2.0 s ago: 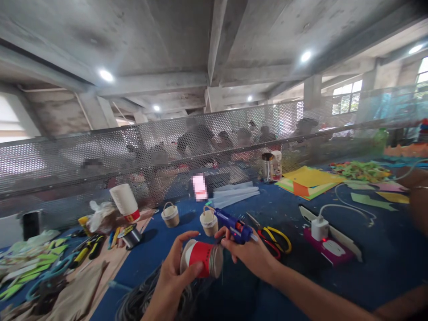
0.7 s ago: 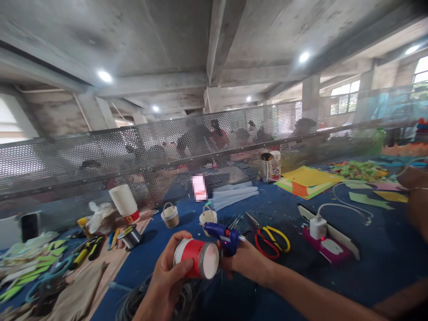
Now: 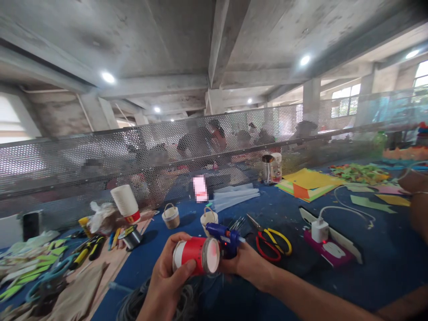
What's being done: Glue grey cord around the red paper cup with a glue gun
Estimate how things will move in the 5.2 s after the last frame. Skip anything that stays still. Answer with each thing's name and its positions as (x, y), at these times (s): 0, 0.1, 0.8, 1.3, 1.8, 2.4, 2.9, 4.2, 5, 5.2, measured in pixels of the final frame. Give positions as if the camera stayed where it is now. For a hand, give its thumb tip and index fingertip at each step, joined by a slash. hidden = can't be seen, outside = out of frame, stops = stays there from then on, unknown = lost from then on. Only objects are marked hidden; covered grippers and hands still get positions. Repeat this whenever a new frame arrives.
red paper cup: (197, 255) (197, 255) (201, 258) (200, 259) (199, 265) (198, 266) (191, 258) (177, 240) stops
blue glue gun: (226, 237) (226, 237) (227, 237) (230, 230) (231, 230) (231, 230) (232, 230) (224, 247) stops
left hand: (196, 257)/(187, 240) (197, 257)/(188, 240) (201, 260)/(192, 242) (202, 263)/(190, 244) (200, 267)/(191, 245) (198, 270)/(193, 248) (197, 259)/(189, 244) (186, 248)/(177, 236) stops
right hand: (210, 270)/(212, 257) (209, 269)/(208, 254) (208, 267)/(209, 249) (214, 255)/(223, 250) (218, 257)/(223, 246) (221, 255)/(224, 248) (222, 250)/(223, 246) (214, 260)/(222, 267) stops

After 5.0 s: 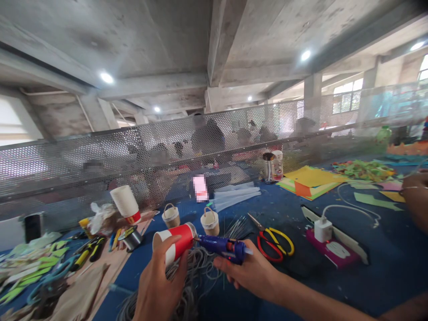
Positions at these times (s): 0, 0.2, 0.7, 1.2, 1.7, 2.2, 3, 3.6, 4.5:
blue glue gun: (224, 249) (224, 249) (225, 247) (227, 245) (228, 241) (230, 238) (230, 237) (228, 240) (225, 245)
left hand: (185, 249)/(177, 238) (185, 249)/(177, 238) (186, 251)/(179, 238) (187, 252)/(181, 237) (188, 256)/(184, 240) (188, 257)/(192, 243) (189, 255)/(193, 242) (188, 255)/(184, 241) (186, 248)/(174, 234)
right hand: (213, 262)/(226, 270) (213, 262)/(224, 267) (214, 259)/(225, 266) (216, 258)/(231, 274) (217, 252)/(233, 270) (219, 248)/(233, 268) (219, 248)/(235, 269) (217, 250)/(235, 272) (216, 258)/(231, 275)

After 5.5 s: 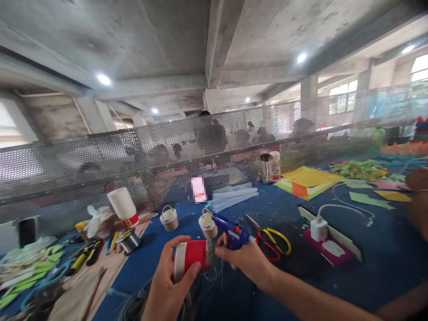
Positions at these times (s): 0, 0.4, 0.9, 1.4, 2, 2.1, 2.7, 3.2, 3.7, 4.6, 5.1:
red paper cup: (193, 257) (199, 266) (200, 269) (200, 268) (200, 271) (201, 272) (199, 258) (197, 259) (197, 259) (194, 258) (200, 265)
blue glue gun: (231, 231) (235, 225) (233, 227) (231, 228) (230, 230) (230, 230) (232, 226) (226, 240) (227, 237) (227, 237) (232, 228)
left hand: (202, 256)/(187, 239) (207, 265)/(195, 245) (207, 270)/(197, 248) (205, 271)/(196, 250) (204, 275)/(197, 254) (204, 277)/(198, 257) (202, 266)/(195, 249) (202, 253)/(191, 236) (201, 256)/(190, 238) (201, 255)/(186, 239) (208, 262)/(195, 244)
right hand: (216, 250)/(223, 249) (219, 240)/(227, 243) (218, 244)/(226, 244) (218, 247)/(228, 246) (218, 250)/(225, 251) (218, 253)/(225, 249) (219, 242)/(224, 243) (213, 260)/(218, 248) (214, 257)/(220, 245) (214, 258)/(221, 254) (216, 245)/(222, 246)

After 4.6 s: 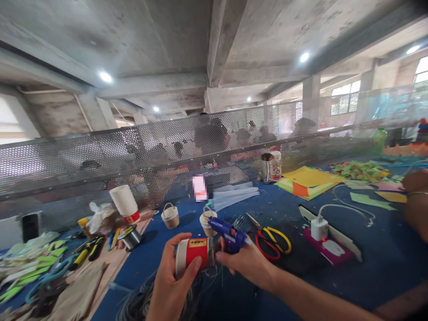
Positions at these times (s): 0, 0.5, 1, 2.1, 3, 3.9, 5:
red paper cup: (195, 255) (201, 262) (202, 264) (204, 268) (198, 252) (214, 229) (217, 224)
blue glue gun: (228, 235) (233, 226) (232, 228) (230, 230) (229, 230) (244, 214) (249, 208)
grey cord bundle: (148, 300) (148, 300) (148, 300) (148, 300) (148, 300) (172, 300) (172, 305)
left hand: (202, 252)/(188, 236) (209, 259)/(196, 241) (210, 261)/(198, 243) (210, 267)/(200, 248) (201, 250)/(192, 236) (186, 304)/(192, 287) (155, 272)/(152, 274)
right hand: (215, 255)/(222, 251) (217, 242)/(223, 243) (218, 243)/(224, 243) (220, 251)/(225, 246) (215, 252)/(223, 246) (228, 228)/(236, 225) (233, 222)/(241, 219)

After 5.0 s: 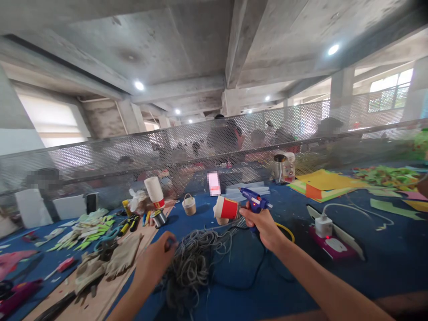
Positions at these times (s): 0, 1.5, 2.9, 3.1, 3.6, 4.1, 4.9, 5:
red paper cup: (227, 210) (227, 210) (227, 210) (227, 210) (224, 214) (217, 223) (200, 217) (200, 217)
blue glue gun: (254, 200) (253, 200) (255, 200) (254, 200) (250, 203) (241, 219) (234, 229) (234, 230)
grey cord bundle: (191, 263) (193, 263) (200, 261) (198, 260) (200, 262) (206, 250) stops
left hand: (178, 242)/(176, 244) (199, 224)/(200, 226) (194, 228)/(194, 218) (187, 229)/(186, 225) (206, 226)/(205, 222) (222, 221)/(227, 221) (207, 216)/(208, 217) (206, 216)/(208, 216)
right hand: (240, 209)/(247, 209) (240, 210)/(247, 209) (241, 209)/(248, 209) (241, 209)/(248, 209) (236, 214)/(244, 213) (231, 229)/(239, 213) (228, 240)/(233, 236) (229, 240)/(233, 236)

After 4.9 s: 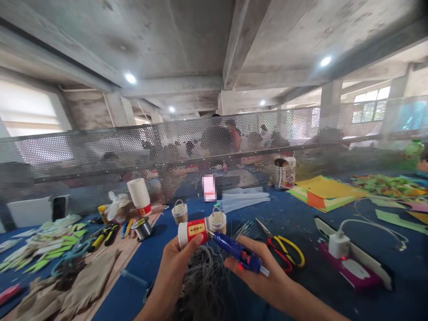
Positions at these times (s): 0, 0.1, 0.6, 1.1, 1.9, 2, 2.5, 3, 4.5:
blue glue gun: (238, 252) (238, 253) (237, 252) (237, 251) (237, 250) (237, 249) (238, 249) (240, 248) (242, 242)
right hand: (231, 268)/(236, 261) (232, 268)/(236, 261) (230, 264)/(232, 263) (230, 265)/(232, 261) (230, 263)/(232, 260) (230, 262)/(232, 260) (229, 261)/(233, 263) (230, 258)/(232, 255) (231, 251)/(240, 242)

